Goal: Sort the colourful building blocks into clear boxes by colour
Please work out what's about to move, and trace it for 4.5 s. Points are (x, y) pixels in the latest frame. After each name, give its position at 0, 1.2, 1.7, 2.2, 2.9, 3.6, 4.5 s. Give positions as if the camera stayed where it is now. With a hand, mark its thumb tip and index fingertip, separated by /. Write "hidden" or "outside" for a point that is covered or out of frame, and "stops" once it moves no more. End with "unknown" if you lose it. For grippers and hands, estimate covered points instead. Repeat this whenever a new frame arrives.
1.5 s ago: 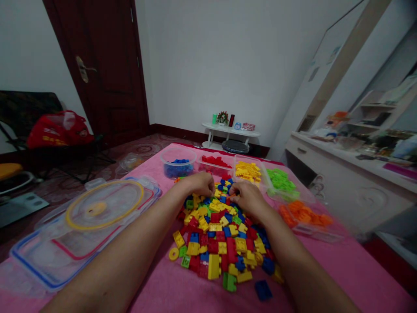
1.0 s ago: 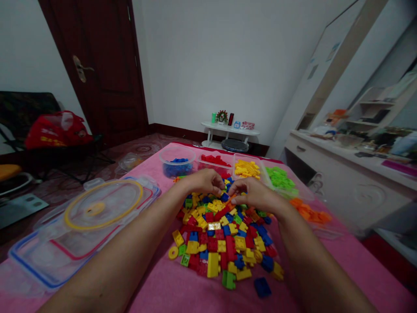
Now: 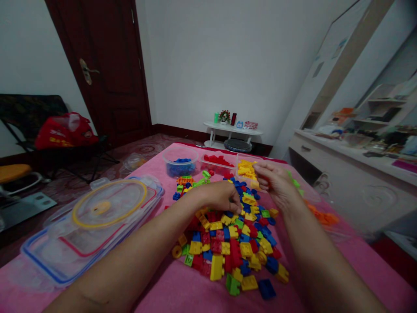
handful of orange blocks: hidden (241, 180) (304, 171) hidden hidden hidden hidden
handful of yellow blocks: hidden hidden hidden hidden hidden (256, 186) (244, 184)
left hand: (239, 211)/(241, 211) (234, 179)/(231, 177) (243, 178)/(242, 175) (241, 180)/(241, 179) (226, 190)/(228, 190) (242, 216)/(256, 223) (251, 176)/(251, 170)
right hand: (254, 168)/(256, 167) (240, 165)/(236, 175) (285, 166)/(291, 172) unknown

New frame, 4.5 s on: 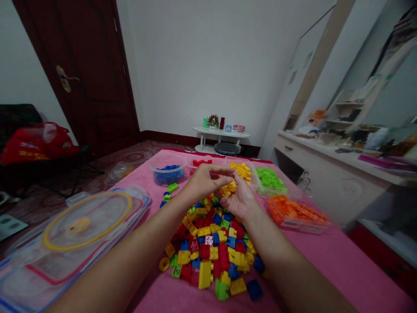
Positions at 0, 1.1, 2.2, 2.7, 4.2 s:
left hand: (234, 180)/(235, 173) (203, 196)/(205, 194) (218, 208)/(229, 208) (221, 205)/(224, 203) (206, 173)/(211, 174)
right hand: (231, 167)/(220, 176) (216, 188)/(217, 189) (239, 199)/(240, 195) (238, 190)/(244, 196) (228, 212)/(227, 207)

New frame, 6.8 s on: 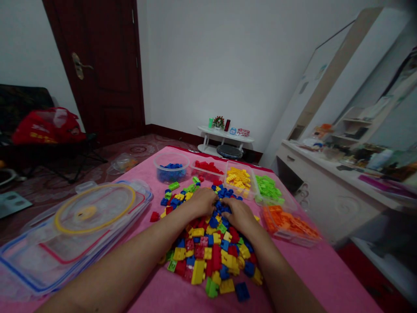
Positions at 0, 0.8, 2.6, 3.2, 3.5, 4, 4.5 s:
left hand: (214, 207)/(217, 204) (207, 202)/(214, 198) unknown
right hand: (225, 214)/(221, 204) (229, 206)/(229, 205) (237, 195)/(233, 189) (229, 208)/(224, 197) (231, 210)/(225, 198) (233, 207)/(228, 200) (230, 205)/(224, 201)

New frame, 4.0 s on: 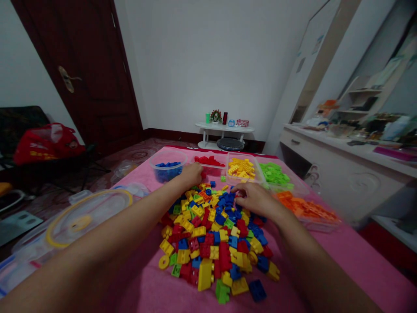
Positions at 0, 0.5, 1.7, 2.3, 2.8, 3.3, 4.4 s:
handful of red blocks: hidden hidden (220, 185) (209, 156) hidden hidden hidden
small green block: (223, 178) (223, 178) (223, 178) (223, 178) (218, 174) (213, 170) (227, 175)
left hand: (202, 175)/(201, 174) (206, 179)/(203, 176) (223, 175)/(226, 182) (218, 155)/(217, 149) (224, 183)/(221, 179) (215, 172)/(212, 170) (226, 177)/(226, 175)
right hand: (238, 198)/(232, 192) (235, 197)/(228, 193) (237, 173)/(234, 171) (247, 169)/(243, 169) (245, 170)/(240, 171) (243, 171)/(239, 172) (232, 176)/(230, 173)

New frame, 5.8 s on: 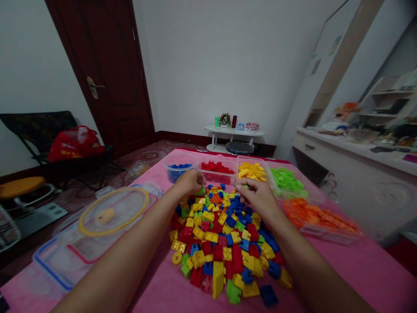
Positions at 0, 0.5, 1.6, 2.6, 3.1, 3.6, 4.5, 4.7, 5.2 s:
small green block: (248, 187) hidden (228, 198) hidden hidden hidden hidden hidden hidden
bunch of green blocks: (203, 190) hidden (226, 187) hidden hidden hidden hidden hidden hidden
handful of blue blocks: hidden hidden hidden hidden hidden hidden (227, 188) (229, 194) (210, 187)
left hand: (198, 186)/(204, 185) (203, 191)/(205, 189) (232, 177)/(230, 178) (229, 190)/(228, 191) (215, 202)/(221, 200) (230, 205)/(233, 202) (227, 180)/(234, 182) (228, 176)/(237, 188) (217, 174)/(219, 176)
right hand: (237, 186)/(235, 187) (234, 188)/(232, 191) (236, 181)/(227, 189) (263, 169)/(263, 170) (248, 201)/(244, 200) (248, 201)/(247, 206) (247, 197)/(244, 195) (235, 186)/(232, 177) (230, 217)/(224, 206)

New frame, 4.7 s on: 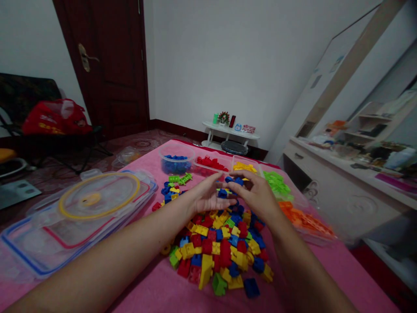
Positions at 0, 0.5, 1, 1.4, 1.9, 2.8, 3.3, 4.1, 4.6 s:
handful of blue blocks: (225, 190) (207, 182) (208, 185) (215, 193) (190, 145) hidden hidden hidden hidden
left hand: (226, 173)/(233, 185) (215, 169)/(217, 171) (219, 171)/(223, 176) (224, 171)/(231, 182) (198, 137)/(199, 137) (189, 182)/(183, 178) unknown
right hand: (232, 183)/(230, 174) (221, 212)/(217, 202) (229, 207)/(226, 210) (234, 182)/(232, 176) (240, 175)/(239, 171) (229, 199)/(222, 190) (238, 204)/(231, 201) (234, 199)/(231, 197) (228, 189)/(225, 190)

